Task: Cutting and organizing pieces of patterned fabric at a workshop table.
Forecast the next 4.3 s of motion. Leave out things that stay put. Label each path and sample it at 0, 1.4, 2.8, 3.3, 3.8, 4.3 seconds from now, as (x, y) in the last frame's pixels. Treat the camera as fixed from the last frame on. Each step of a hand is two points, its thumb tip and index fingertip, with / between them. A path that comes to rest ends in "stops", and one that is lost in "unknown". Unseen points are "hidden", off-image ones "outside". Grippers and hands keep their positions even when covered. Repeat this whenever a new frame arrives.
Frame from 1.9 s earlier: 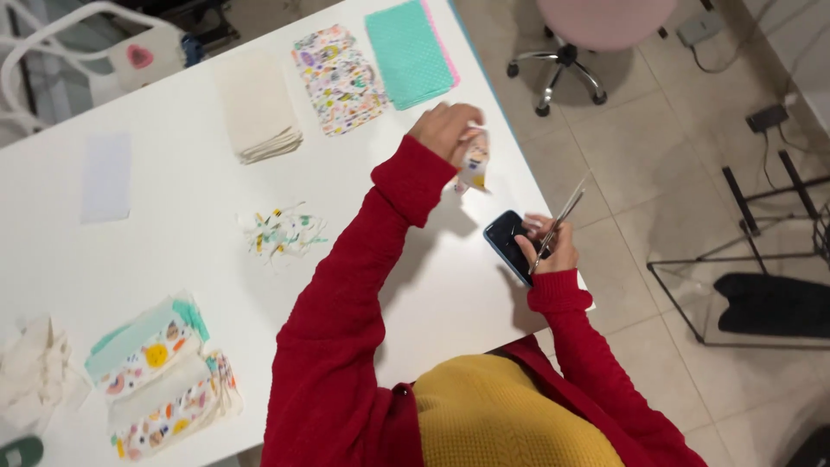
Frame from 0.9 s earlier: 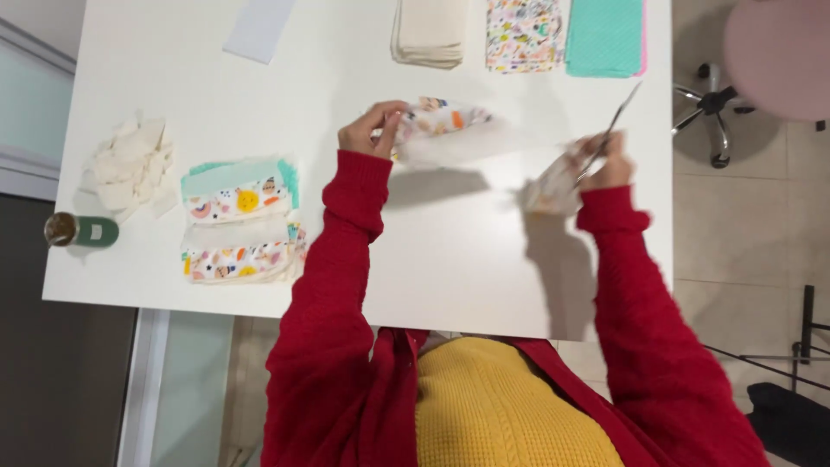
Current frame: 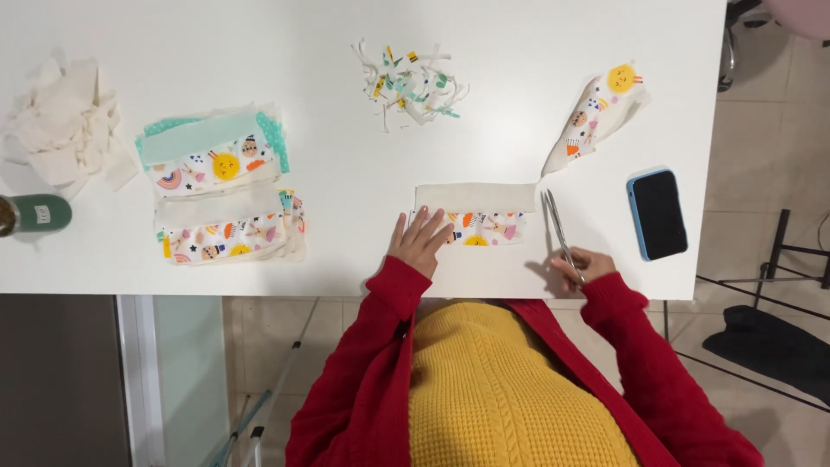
metal scissors: (562, 239) (526, 235) (543, 227) (490, 250) (468, 233) (466, 231)
patterned fabric piece with cream strip: (475, 217) (465, 215) (404, 211) (400, 221) (409, 225) (407, 223)
left hand: (421, 248)/(448, 226) (478, 241)/(483, 206) (461, 234)/(456, 205) (436, 239)/(442, 211) stops
right hand: (553, 263)/(555, 264) (510, 256)/(517, 263) (525, 249)/(532, 252) (485, 279)/(492, 278) (460, 263)/(473, 264) (460, 258)/(470, 263)

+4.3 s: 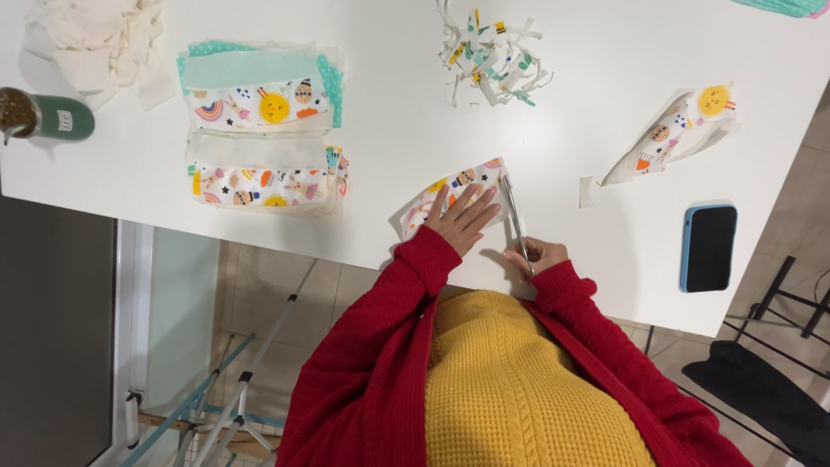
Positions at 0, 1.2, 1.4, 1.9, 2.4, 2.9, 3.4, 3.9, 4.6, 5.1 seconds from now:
metal scissors: (516, 226) (511, 206) (526, 191) (527, 195) (535, 204) (598, 223) (632, 258) (688, 276) (691, 278) (703, 275)
patterned fabric piece with cream strip: (455, 205) (455, 201) (448, 201) (459, 207) (242, 164) (240, 146) stops
sun-print fabric piece with cream strip: (678, 132) (678, 132) (678, 132) (678, 132) (678, 132) (678, 132) (678, 132) (678, 132) (662, 124) (673, 135)
left hand: (480, 232)/(496, 202) (479, 233)/(489, 199) (474, 232)/(478, 190) (443, 210)/(434, 196) (247, 179)/(240, 171) (396, 194)/(374, 159) (528, 213)/(536, 168) unknown
right hand: (505, 252)/(513, 259) (498, 231)/(507, 237) (508, 219)/(514, 218) (513, 221)/(520, 214) (513, 228)/(520, 224) (569, 242)/(574, 239) (615, 273)/(612, 267) (662, 290)/(660, 290) (666, 292)/(662, 292) (668, 288)/(672, 289)

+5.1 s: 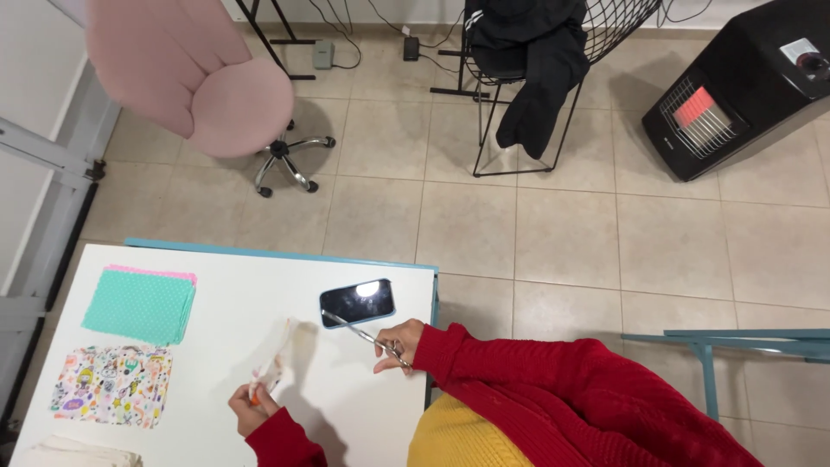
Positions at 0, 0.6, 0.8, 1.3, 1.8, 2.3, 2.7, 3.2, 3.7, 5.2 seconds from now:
metal scissors: (368, 337) (337, 376) (356, 344) (372, 344) (323, 327) (317, 339) (343, 330) (294, 367) (337, 437) (346, 399)
sun-print fabric piece with cream strip: (274, 358) (336, 438) (324, 425) (281, 445) (329, 412) (268, 424) (269, 448) (307, 451) (305, 458) (315, 438)
left hand: (263, 385)/(254, 387) (297, 433)/(294, 429) (274, 425)/(283, 413) outside/(257, 466) (311, 451)/(309, 439) (288, 466)/(280, 460) outside/(319, 466) (349, 459)/(341, 446) (351, 448)/(317, 437) (325, 440)/(325, 433)
right hand: (377, 369)/(383, 355) (358, 429)/(342, 394) (374, 390)/(358, 356) (340, 359)/(337, 353) (340, 345)/(332, 336) (317, 354)/(310, 348) (347, 338)/(337, 343) (301, 377)/(305, 386) (355, 441)/(321, 428) (353, 382)/(330, 387)

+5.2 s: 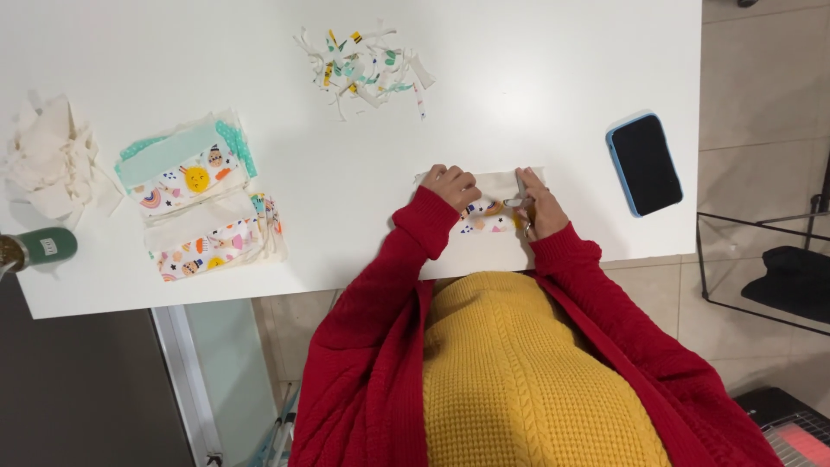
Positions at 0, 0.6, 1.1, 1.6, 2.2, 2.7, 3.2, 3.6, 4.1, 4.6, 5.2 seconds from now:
metal scissors: (511, 208) (515, 209) (516, 207) (518, 209) (491, 199) (499, 182) (529, 185) (451, 249) (448, 249) (448, 243) (443, 233)
left hand: (462, 198)/(470, 195) (438, 172)/(445, 173) (472, 204)/(480, 204) (404, 156)/(411, 149) (446, 213)/(461, 185) (437, 209)/(445, 177) (404, 194)/(400, 169) (427, 189)/(420, 179) (432, 195)/(423, 188) (434, 197)/(432, 197) (433, 197)/(432, 199)
right hand: (528, 207)/(525, 188) (524, 213)/(525, 200) (525, 214)/(527, 199) (527, 216)/(529, 201) (486, 219)/(505, 189) (490, 207)/(513, 177) (500, 200)/(522, 168) (448, 272)/(448, 285) (441, 271)/(437, 280) (438, 265)/(437, 273) (430, 253)/(433, 262)

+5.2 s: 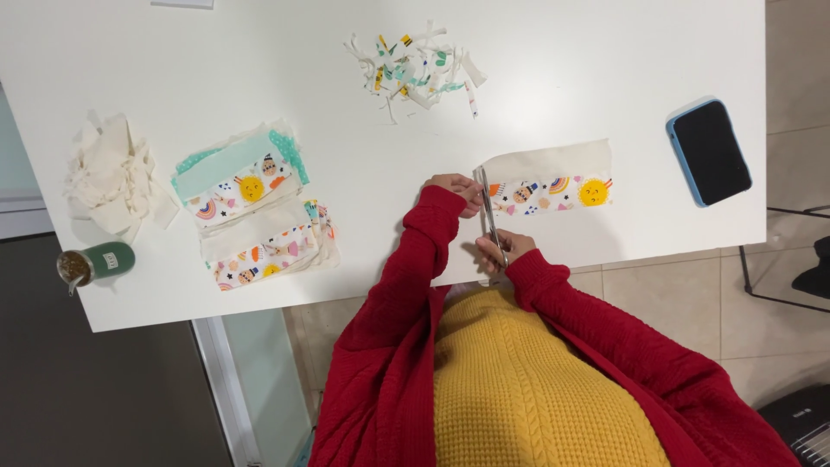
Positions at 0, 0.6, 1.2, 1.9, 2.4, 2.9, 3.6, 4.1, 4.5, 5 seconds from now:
metal scissors: (492, 221) (491, 221) (491, 206) (490, 237) (594, 247) (619, 252) (599, 238) (599, 236) (636, 211) (597, 133)
sun-print fabric piece with cream strip: (546, 179) (544, 179) (548, 178) (546, 182) (555, 176) (556, 148) (559, 150) (557, 152) (548, 159) (528, 200)
left hand: (479, 185)/(477, 188) (478, 185)/(477, 188) (479, 188)/(477, 189) (442, 125)/(442, 118) (511, 196)/(520, 193) (538, 180)/(550, 145) (550, 182)/(556, 143) (551, 183)/(557, 143) (548, 192)/(548, 150) (489, 178)/(473, 169)
right hand: (479, 241)/(481, 251) (477, 244)/(483, 250) (478, 227)/(484, 238) (484, 253)/(488, 257) (580, 274)/(589, 284) (609, 276)/(619, 287) (586, 266)/(593, 274) (581, 258)/(588, 268) (609, 238)/(613, 239) (614, 173)/(615, 153)

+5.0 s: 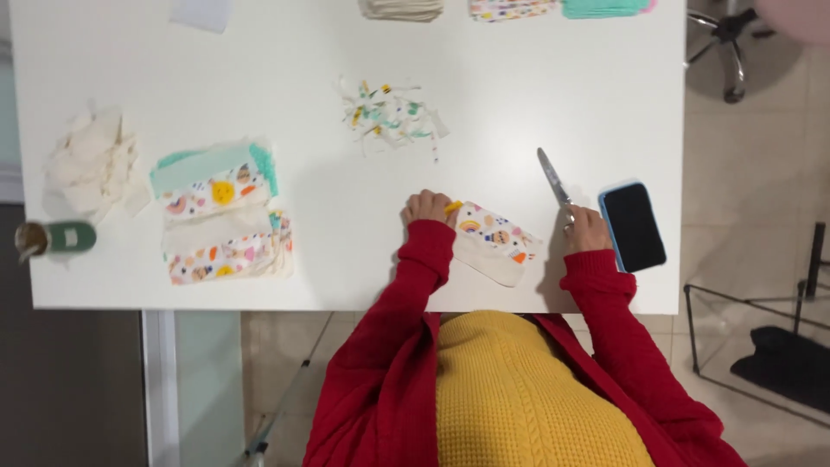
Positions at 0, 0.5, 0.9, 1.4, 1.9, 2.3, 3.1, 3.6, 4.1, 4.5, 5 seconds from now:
metal scissors: (559, 191) (581, 221) stops
sun-print fabric piece with cream strip: (488, 240) (403, 256) (238, 246) (242, 247) (258, 248) (259, 249) (247, 267) stops
bunch of fabric trimmings: (390, 114) (390, 114) (390, 114) (390, 114) (390, 114) (390, 114) (390, 114) (405, 157) (399, 239) (414, 248) (439, 247)
left hand: (454, 214)/(441, 203) (346, 261)/(338, 247) (146, 266)/(135, 253) (209, 252)/(196, 233) (196, 264)/(188, 241) (173, 263)/(157, 237) (339, 196)/(327, 151) (403, 177)/(399, 134) (382, 284)/(357, 224) (413, 270)/(401, 225) (399, 255)/(403, 225)
right hand: (570, 230)/(573, 211) (427, 262)/(421, 235) (244, 238)/(249, 222) (172, 270)/(158, 241) (209, 286)/(192, 246) (233, 280)/(226, 235) (409, 215)/(458, 156) (378, 212)/(399, 130) (392, 132)/(391, 93) (408, 297)/(425, 227) (444, 276)/(439, 246)

